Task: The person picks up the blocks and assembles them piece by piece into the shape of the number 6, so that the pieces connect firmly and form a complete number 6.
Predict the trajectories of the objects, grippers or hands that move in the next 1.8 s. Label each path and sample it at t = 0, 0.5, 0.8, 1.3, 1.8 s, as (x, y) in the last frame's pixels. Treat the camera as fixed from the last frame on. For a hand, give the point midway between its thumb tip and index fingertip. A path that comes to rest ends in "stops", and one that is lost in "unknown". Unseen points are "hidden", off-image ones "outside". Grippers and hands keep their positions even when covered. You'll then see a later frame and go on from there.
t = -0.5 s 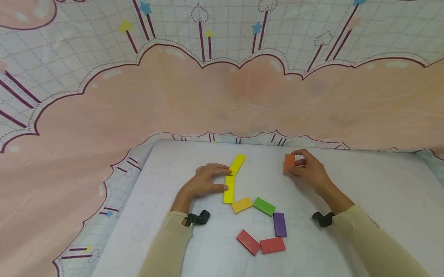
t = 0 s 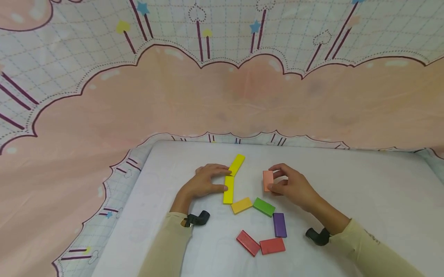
orange rectangular block: (268, 181) (248, 203) (240, 209) (229, 221) (229, 223)
right hand: (264, 178) (241, 202) (233, 209) (223, 221) (223, 224)

